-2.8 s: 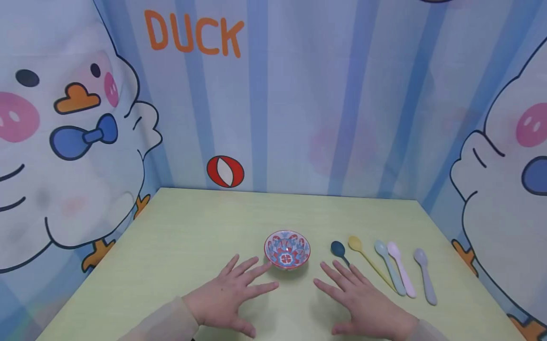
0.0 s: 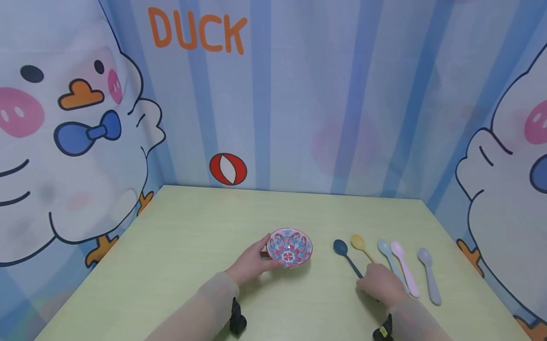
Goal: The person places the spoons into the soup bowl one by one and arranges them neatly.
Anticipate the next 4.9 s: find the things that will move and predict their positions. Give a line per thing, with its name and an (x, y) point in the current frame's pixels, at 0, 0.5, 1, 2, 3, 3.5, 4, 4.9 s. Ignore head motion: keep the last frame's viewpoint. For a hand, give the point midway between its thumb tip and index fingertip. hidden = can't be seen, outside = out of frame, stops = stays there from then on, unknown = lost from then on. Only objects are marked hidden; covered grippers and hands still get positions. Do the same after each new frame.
dark teal spoon: (352, 264) (346, 260) (343, 253) (340, 240) (329, 225) (312, 222) (296, 229) (291, 236)
right hand: (358, 276) (354, 272) (350, 256) (350, 227) (335, 201) (315, 199) (298, 204) (290, 210)

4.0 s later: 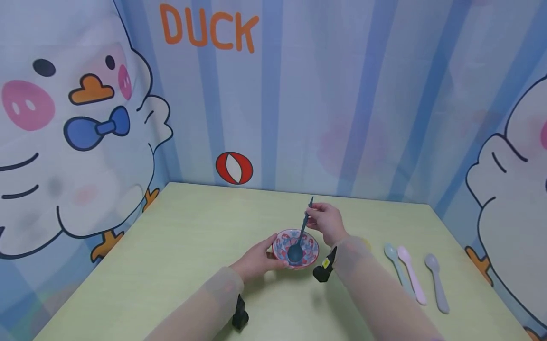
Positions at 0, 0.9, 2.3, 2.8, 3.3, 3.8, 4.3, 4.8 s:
yellow spoon: (368, 246) (368, 246) (368, 246) (368, 246) (368, 246) (368, 246) (368, 246) (378, 264)
right hand: (305, 205) (296, 211) (318, 218) (336, 228) (355, 239) (375, 249) (378, 264) (378, 268)

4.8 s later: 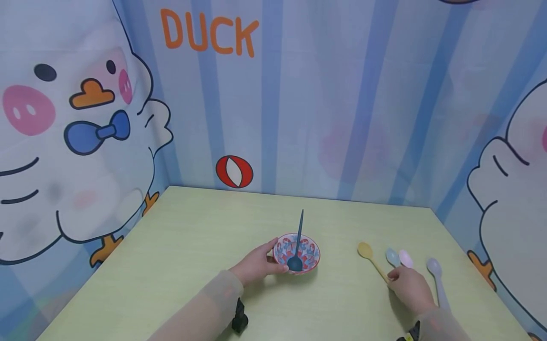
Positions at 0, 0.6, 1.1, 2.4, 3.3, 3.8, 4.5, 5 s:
yellow spoon: (380, 270) (379, 270) (372, 267) (371, 255) (367, 252) (359, 246) (336, 234) (324, 231)
right hand: (380, 272) (379, 277) (376, 273) (374, 248) (374, 234) (366, 223) (340, 211) (326, 209)

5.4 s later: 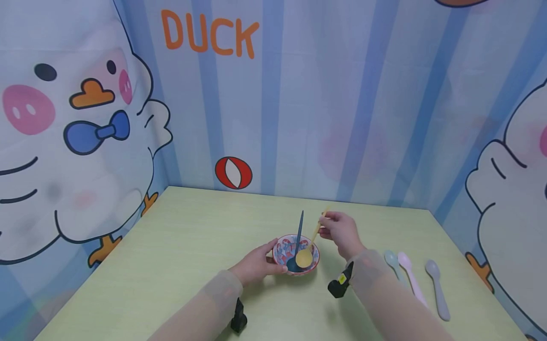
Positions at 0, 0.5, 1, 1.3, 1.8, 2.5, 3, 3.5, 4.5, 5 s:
yellow spoon: (314, 236) (306, 239) (303, 241) (302, 242) (299, 244) stops
right hand: (317, 213) (308, 215) (304, 217) (303, 219) (299, 222) (300, 222) (314, 221) (333, 224) (365, 243) (381, 254)

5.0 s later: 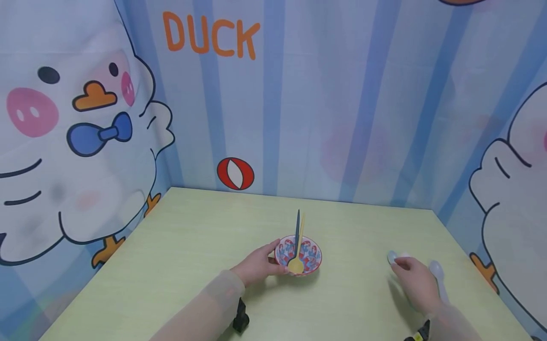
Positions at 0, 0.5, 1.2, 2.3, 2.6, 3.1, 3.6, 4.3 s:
pale blue-green spoon: (393, 259) (393, 259) (402, 279) (397, 276) (398, 271) (399, 261) (394, 258) (378, 248)
right hand: (384, 254) (394, 265) (394, 276) (392, 279) (394, 269) (396, 255) (392, 243) (376, 229)

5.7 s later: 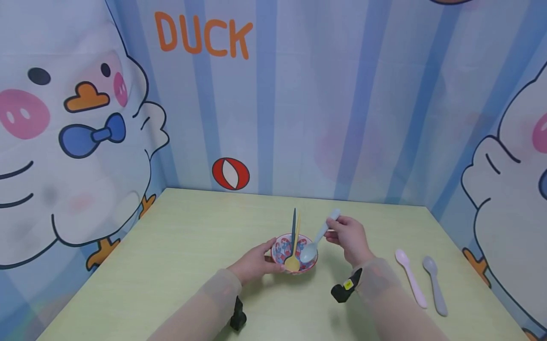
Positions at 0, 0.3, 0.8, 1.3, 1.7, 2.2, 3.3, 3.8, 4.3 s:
pale blue-green spoon: (320, 236) (312, 238) (303, 242) (301, 242) stops
right hand: (323, 216) (314, 218) (305, 221) (303, 221) (303, 221) (302, 223) (304, 223) (313, 227) (326, 234)

